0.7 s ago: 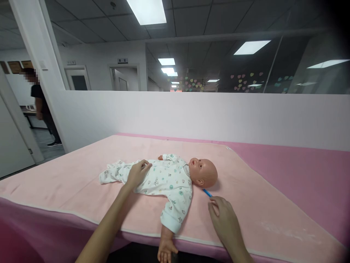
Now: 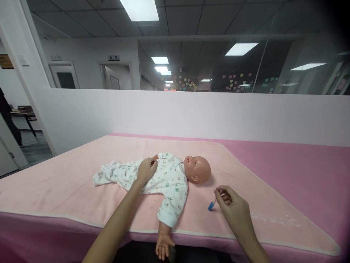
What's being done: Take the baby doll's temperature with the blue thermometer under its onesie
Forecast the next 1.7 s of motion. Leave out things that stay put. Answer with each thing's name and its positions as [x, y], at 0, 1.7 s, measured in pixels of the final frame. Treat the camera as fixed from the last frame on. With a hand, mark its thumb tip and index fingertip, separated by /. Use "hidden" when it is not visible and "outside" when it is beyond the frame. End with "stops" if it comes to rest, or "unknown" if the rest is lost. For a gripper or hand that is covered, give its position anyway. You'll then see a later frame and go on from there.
blue-capped thermometer: [214, 202] [185, 178]
right hand: [215, 192]/[215, 195] [197, 161]/[190, 173]

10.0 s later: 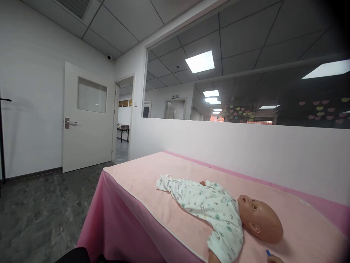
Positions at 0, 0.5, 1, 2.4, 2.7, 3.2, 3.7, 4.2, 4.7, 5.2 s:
blue-capped thermometer: hidden hidden [269, 253] [271, 262] stops

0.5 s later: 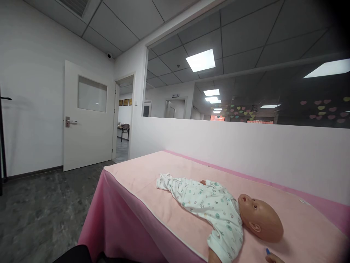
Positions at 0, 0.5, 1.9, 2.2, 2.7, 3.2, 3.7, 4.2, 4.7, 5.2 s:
blue-capped thermometer: hidden [268, 253] [270, 262] stops

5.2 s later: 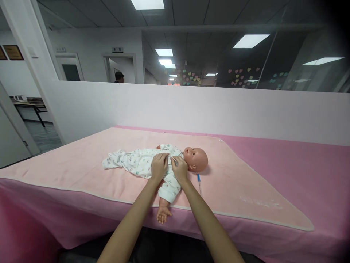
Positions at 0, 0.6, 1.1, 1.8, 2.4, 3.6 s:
blue-capped thermometer: [200, 184] [200, 184] [200, 184] [200, 184] [200, 184] [208, 176]
left hand: [167, 158]/[169, 155] [167, 158]/[169, 157] [155, 158]/[157, 157] [154, 158]/[156, 157] [155, 159]/[157, 156] [175, 155]/[174, 150]
right hand: [173, 158]/[170, 159] [173, 159]/[171, 160] [174, 160]/[171, 161] [175, 159]/[172, 161] [175, 160]/[172, 161] [221, 182]/[219, 183]

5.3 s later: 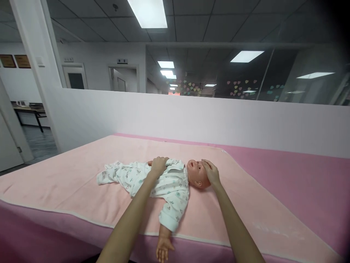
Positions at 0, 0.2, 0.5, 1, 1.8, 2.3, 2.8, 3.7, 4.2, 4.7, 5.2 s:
left hand: [164, 165]/[168, 162] [164, 164]/[167, 161] [163, 165]/[167, 161] [163, 166]/[166, 161] [163, 165]/[166, 161] [163, 165]/[166, 161] [163, 165]/[166, 160] [164, 164]/[167, 158] [164, 165]/[168, 158] [166, 160]/[164, 150] [176, 166]/[176, 168]

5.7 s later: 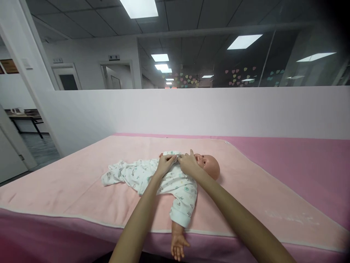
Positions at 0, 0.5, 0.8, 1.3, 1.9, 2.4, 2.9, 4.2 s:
blue-capped thermometer: hidden hidden hidden [189, 156] [226, 196] stops
left hand: [176, 155]/[177, 160] [175, 156]/[177, 158] [174, 156]/[177, 159] [178, 159]/[179, 159] [180, 164]/[180, 166] [180, 161]/[179, 166] [181, 164]/[181, 164] [181, 165]/[181, 166]
right hand: [183, 161]/[180, 162] [178, 158]/[180, 161] [181, 159]/[179, 160] [203, 156]/[199, 154] [241, 203]/[237, 199] [182, 168]/[180, 162] [185, 167]/[183, 164] [185, 167]/[180, 163]

